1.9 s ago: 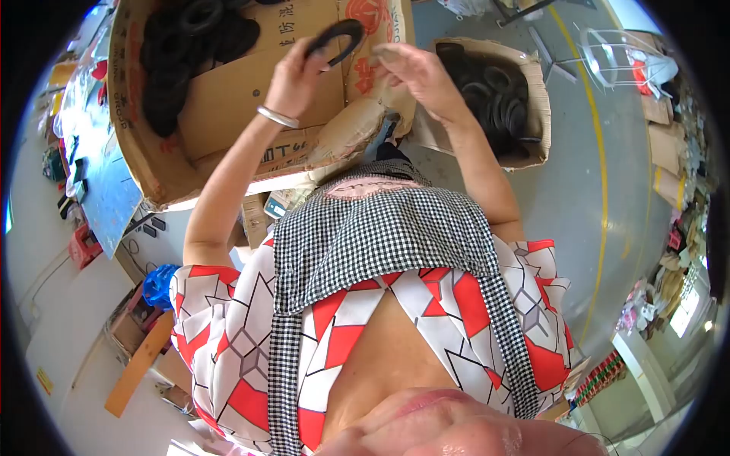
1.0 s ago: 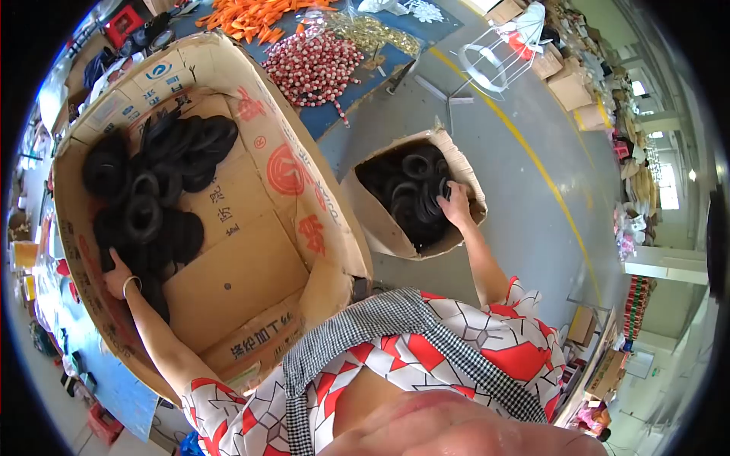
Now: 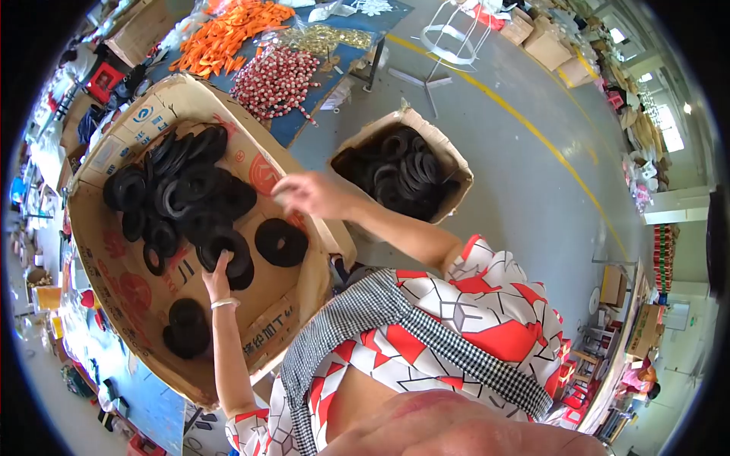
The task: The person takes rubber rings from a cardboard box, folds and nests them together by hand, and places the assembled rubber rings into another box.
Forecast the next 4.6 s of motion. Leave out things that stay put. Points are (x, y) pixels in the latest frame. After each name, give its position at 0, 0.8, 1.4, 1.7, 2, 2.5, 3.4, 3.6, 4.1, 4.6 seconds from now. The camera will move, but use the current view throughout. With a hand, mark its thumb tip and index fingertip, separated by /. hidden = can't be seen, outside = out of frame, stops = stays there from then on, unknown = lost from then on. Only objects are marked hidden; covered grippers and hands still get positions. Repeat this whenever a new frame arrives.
bunch of black rubber rings: (224, 251) (265, 256) (264, 260) (274, 253) (281, 238) (260, 261) (276, 249) (278, 251) (274, 246) (266, 251)
left hand: (225, 251)/(215, 245) (283, 263)/(248, 244) (286, 269)/(248, 252) (289, 264)/(257, 244) (297, 250)/(269, 231) (257, 262)/(237, 246) (280, 257)/(256, 240) (283, 260)/(260, 241) (281, 259)/(253, 242) (287, 263)/(249, 248)
right hand: (281, 201)/(277, 195) (280, 254)/(268, 239) (283, 265)/(262, 246) (294, 262)/(276, 245) (295, 238)/(288, 224) (314, 192)/(312, 180) (284, 250)/(274, 234) (286, 255)/(275, 238) (286, 238)/(277, 229) (271, 259)/(260, 233)

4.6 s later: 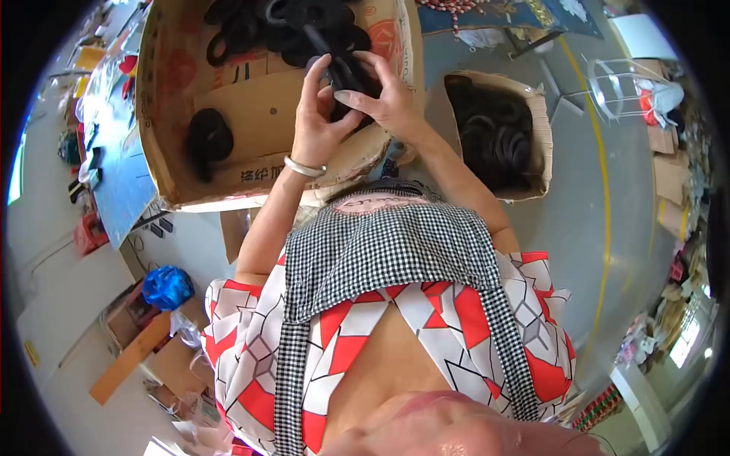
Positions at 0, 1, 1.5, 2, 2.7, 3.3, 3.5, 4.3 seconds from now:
bunch of black rubber rings: (346, 78) (330, 97) (326, 106) (335, 116) (319, 98) (301, 88) (313, 87) (334, 96)
left hand: (359, 110)/(326, 58) (309, 101)/(274, 65) (306, 110)/(297, 71) (309, 122)/(315, 88) (281, 113)/(250, 74) (268, 89)/(270, 73) (275, 94)/(277, 78) (305, 96)/(310, 73)
right hand: (345, 90)/(357, 52) (379, 68)/(368, 71) (353, 85)/(356, 96) (341, 105)/(354, 110) (370, 47)/(369, 60) (285, 120)/(305, 59) (310, 101)/(325, 50) (330, 113)/(323, 62)

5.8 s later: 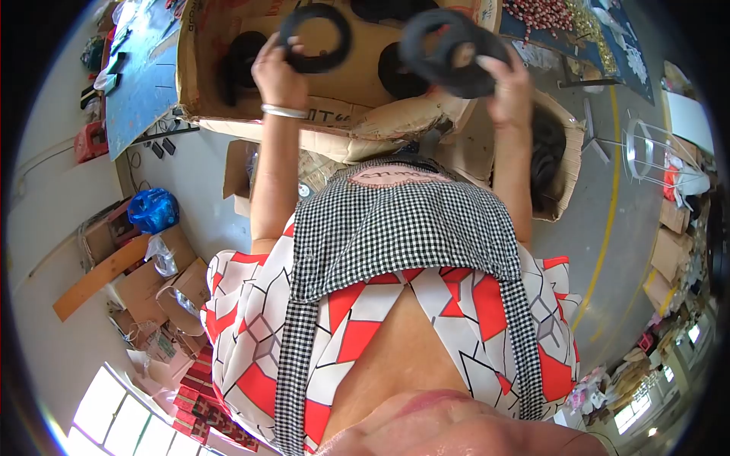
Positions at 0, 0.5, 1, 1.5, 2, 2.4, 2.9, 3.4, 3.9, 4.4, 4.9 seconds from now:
bunch of black rubber rings: (453, 52) (592, 161) hidden hidden hidden hidden hidden hidden hidden hidden hidden
black rubber ring: (315, 38) (555, 90) hidden hidden hidden hidden hidden hidden hidden hidden hidden
bunch of black rubber rings: (401, 71) (401, 71) (401, 71) (404, 46) (426, 30) (422, 39) (408, 56) (415, 45) (411, 52) (360, 49) (406, 59)
left hand: (282, 47)/(287, 29) (529, 51)/(549, 55) outside (402, 45)/(393, 40) (406, 41)/(415, 35) (422, 61)/(420, 52) (385, 57)/(390, 55) (404, 52)/(412, 51) (416, 72)/(411, 61) (352, 58)/(358, 52) (395, 57)/(403, 59)
right hand: (482, 59)/(487, 38) (606, 182)/(613, 175) (537, 188)/(539, 190) (577, 154)/(578, 149) (431, 74)/(438, 41) (433, 82)/(434, 47) (509, 67)/(494, 38) (415, 85)/(433, 42) (426, 97)/(421, 56) (560, 70)/(561, 51) (410, 90)/(411, 67)

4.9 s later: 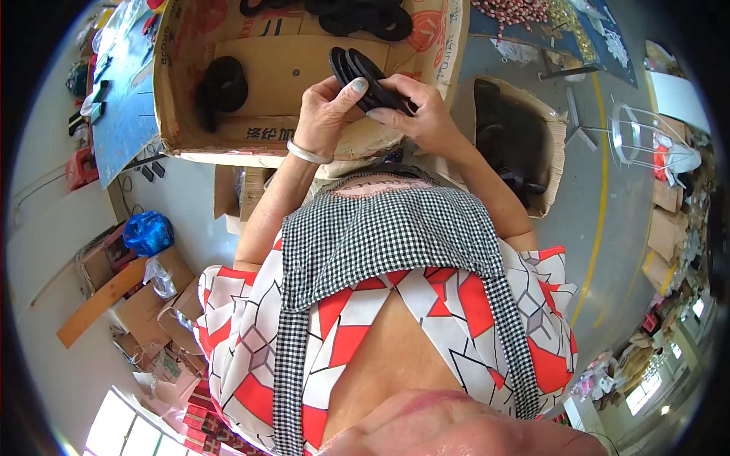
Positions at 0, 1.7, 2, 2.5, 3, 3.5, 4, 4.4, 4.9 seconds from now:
bunch of black rubber rings: (368, 83) (521, 114) (518, 146) hidden hidden hidden hidden hidden hidden
bunch of black rubber rings: hidden hidden outside outside (392, 48) (385, 52) (334, 49) (468, 68) (508, 176)
bunch of black rubber rings: hidden hidden (390, 17) (390, 17) (390, 17) (390, 17) (390, 17) (390, 17) (377, 32)
left hand: (358, 82)/(368, 81) (474, 152)/(505, 116) (352, 8)/outside (360, 9)/outside (364, 57)/(378, 45) (371, 57)/(376, 55) (302, 53)/(307, 53) (457, 113)/(464, 67) (359, 37)/(355, 41)
right hand: (375, 112)/(376, 89) (518, 125)/(525, 110) (529, 167)/(528, 170) (530, 137)/(531, 131) (386, 52)/(384, 46) (386, 65)/(391, 51) (507, 54)/(509, 40) (466, 71)/(487, 48) (531, 193)/(524, 190)

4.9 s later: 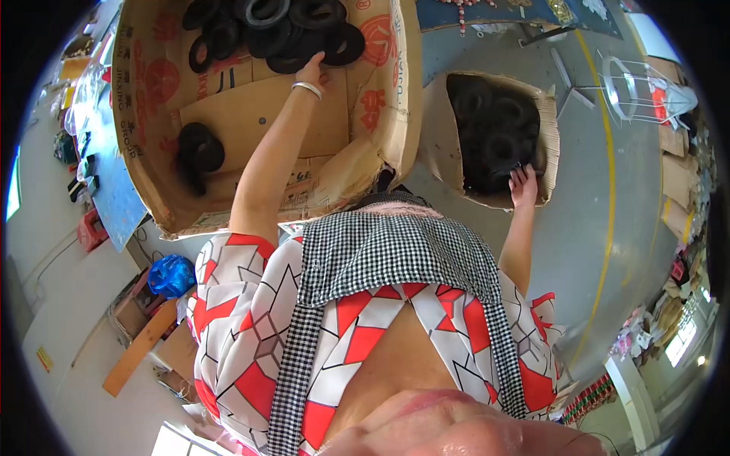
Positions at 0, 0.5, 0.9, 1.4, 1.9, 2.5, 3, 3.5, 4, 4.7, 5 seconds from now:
bunch of black rubber rings: (340, 44) (331, 68) (302, 96) (293, 114) (288, 121) (234, 169) (288, 131) (308, 133) (411, 56) (539, 149) (522, 163)
left hand: (324, 54)/(322, 59) (319, 77)/(309, 76) (312, 119)/(295, 113) (311, 134)/(295, 126) (296, 139)/(283, 131) (218, 184)/(215, 174) (280, 128)/(272, 121) (287, 130)/(281, 118) (185, 171)/(201, 156) (508, 104)/(505, 86) (323, 44)/(315, 37)
right hand: (529, 164)/(523, 162) (448, 106)/(448, 84) (332, 138)/(321, 105) (333, 146)/(309, 113) (315, 149)/(304, 119) (399, 48)/(398, 46) (301, 147)/(300, 121) (317, 136)/(316, 123) (440, 52)/(432, 41) (535, 156)/(535, 149) (518, 170)/(521, 173)

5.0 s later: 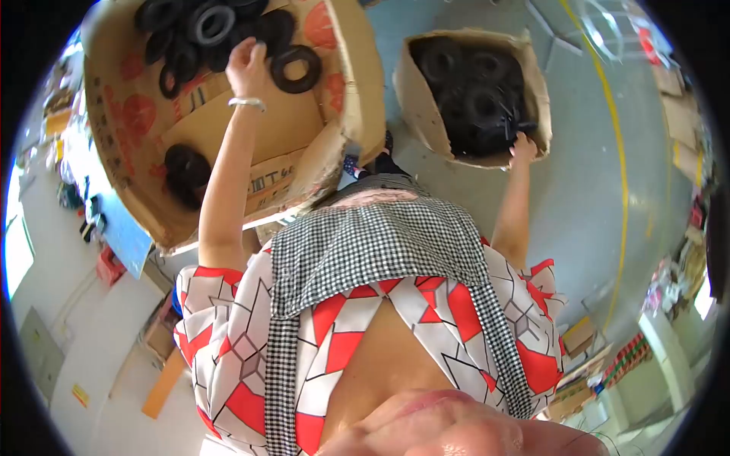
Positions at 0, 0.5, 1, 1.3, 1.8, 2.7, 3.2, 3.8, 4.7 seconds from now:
bunch of black rubber rings: (511, 120) (493, 106) (493, 106) (493, 106) hidden hidden hidden hidden hidden
black rubber ring: (295, 68) (300, 75) (297, 69) (321, 60) (262, 75) hidden hidden hidden hidden
black rubber ring: hidden hidden hidden hidden (418, 47) (510, 133) hidden hidden hidden
thick stack of black rubber rings: hidden hidden hidden hidden hidden (241, 50) (280, 78) (251, 97) (279, 107)
left hand: (269, 44)/(262, 41) (295, 77)/(283, 77) (266, 78)/(303, 75) (301, 89)/(319, 82) (227, 90)/(253, 75) (235, 59)/(241, 68) (244, 98)/(247, 85) (283, 112)/(241, 106) (287, 116)/(249, 97)
right hand: (517, 132)/(521, 135) (493, 167)/(516, 170) (463, 82)/(458, 80) (317, 75)/(312, 71) (451, 35)/(424, 37) (523, 110)/(523, 112) (373, 46)/(368, 33) (249, 110)/(253, 70) (306, 96)/(289, 65)

